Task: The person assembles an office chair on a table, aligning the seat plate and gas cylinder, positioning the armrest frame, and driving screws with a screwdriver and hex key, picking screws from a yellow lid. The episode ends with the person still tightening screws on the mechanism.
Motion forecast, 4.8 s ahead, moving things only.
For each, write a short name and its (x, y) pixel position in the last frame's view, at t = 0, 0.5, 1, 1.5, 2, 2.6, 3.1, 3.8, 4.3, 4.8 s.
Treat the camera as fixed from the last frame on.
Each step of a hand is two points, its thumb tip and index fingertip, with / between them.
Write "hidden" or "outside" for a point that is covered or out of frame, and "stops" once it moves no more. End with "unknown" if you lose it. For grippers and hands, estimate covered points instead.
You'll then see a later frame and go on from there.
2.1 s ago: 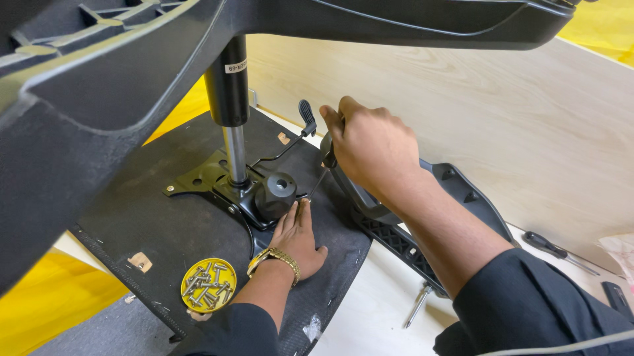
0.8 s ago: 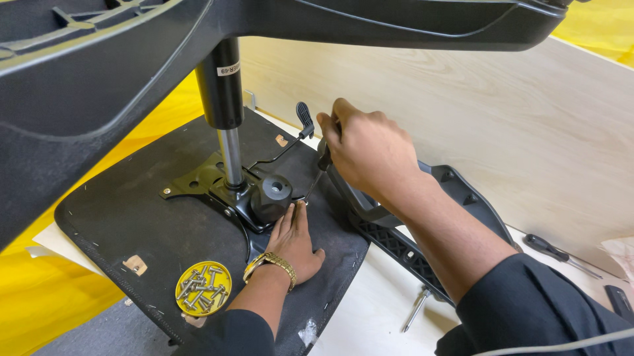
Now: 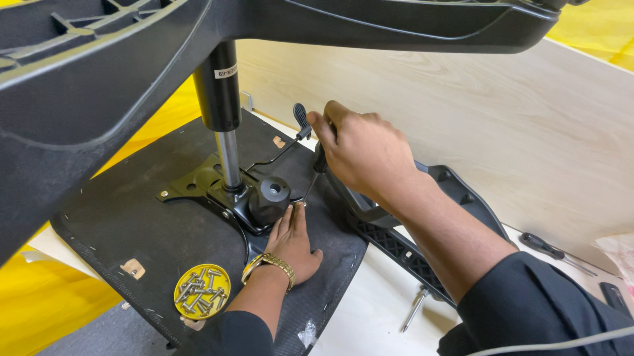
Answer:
right hand: (320, 123)/(337, 134) (306, 122)/(314, 126) (310, 118)/(322, 120) (318, 125)/(339, 134) (324, 120)/(337, 131) (328, 120)/(335, 121) (321, 119)/(343, 134) (323, 127)/(333, 123) (312, 121)/(331, 131) (314, 120)/(329, 128)

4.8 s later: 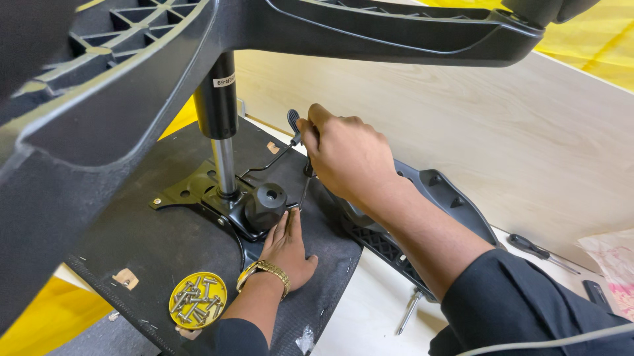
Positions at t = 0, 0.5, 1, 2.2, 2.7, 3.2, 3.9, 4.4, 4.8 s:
black-handled screwdriver: (309, 169) (314, 168) (328, 176) (329, 172) (326, 170) (314, 162) (310, 160) stops
left hand: (314, 257)/(293, 208) (312, 257)/(292, 208) (310, 260)/(295, 210) (318, 249)/(292, 202) (317, 244)/(291, 201) (314, 238)/(289, 198) (310, 237)/(290, 199) (316, 236)/(292, 198) (310, 237)/(294, 202)
right hand: (307, 127)/(322, 135) (310, 128)/(319, 129) (336, 137)/(343, 135) (326, 142)/(336, 142) (327, 132)/(330, 131) (308, 120)/(315, 116) (304, 114)/(316, 117) (303, 113)/(310, 116) (301, 116)/(315, 124)

